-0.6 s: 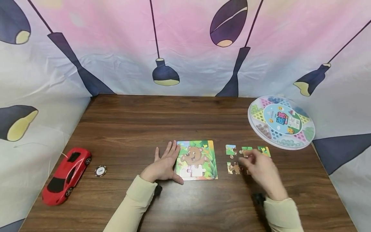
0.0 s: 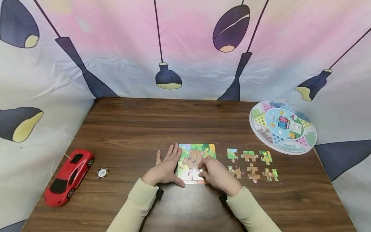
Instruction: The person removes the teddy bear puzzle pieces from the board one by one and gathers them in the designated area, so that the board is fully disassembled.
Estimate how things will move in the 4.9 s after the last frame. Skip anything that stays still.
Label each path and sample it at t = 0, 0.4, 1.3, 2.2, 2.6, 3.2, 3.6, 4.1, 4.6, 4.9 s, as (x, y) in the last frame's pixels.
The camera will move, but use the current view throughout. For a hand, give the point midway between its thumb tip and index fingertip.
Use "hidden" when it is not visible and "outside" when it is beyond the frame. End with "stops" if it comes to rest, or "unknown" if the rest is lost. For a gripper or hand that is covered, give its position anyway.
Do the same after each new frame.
yellow-green puzzle piece with bear foot: (185, 175) (185, 175) (185, 175) (185, 175) (185, 175) (185, 175) (186, 174) (185, 174) (195, 172) (220, 172)
right hand: (194, 172) (196, 173) (188, 174) (183, 174) (184, 175) (183, 175) (183, 175) (184, 174) (194, 169) (218, 169)

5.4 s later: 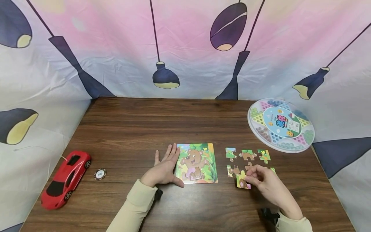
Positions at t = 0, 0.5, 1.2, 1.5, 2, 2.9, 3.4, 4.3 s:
yellow-green puzzle piece with bear foot: (243, 182) (239, 188) stops
right hand: (241, 178) (237, 184) (234, 185) (233, 185) (233, 185) (194, 174) (186, 170) (186, 174)

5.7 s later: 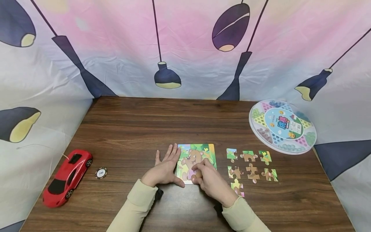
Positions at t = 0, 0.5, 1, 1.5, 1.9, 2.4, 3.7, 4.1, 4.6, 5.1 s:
pink and brown puzzle piece: (197, 175) (200, 171) (218, 165) (249, 179) (260, 191) (257, 192) stops
right hand: (187, 175) (194, 167) (214, 162) (247, 175) (259, 188) (257, 189) (254, 191) (254, 189) (239, 170) (208, 164)

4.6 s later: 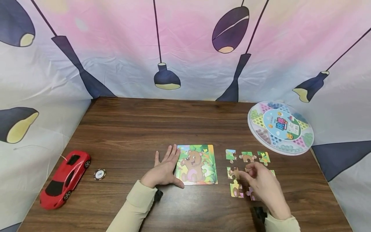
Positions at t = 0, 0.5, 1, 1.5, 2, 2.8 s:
green leafy corner puzzle piece: (209, 175) (209, 175) (209, 175) (208, 173) (213, 174) (276, 198)
right hand: (238, 171) (208, 165) (199, 166) (199, 169) (209, 169) (271, 192)

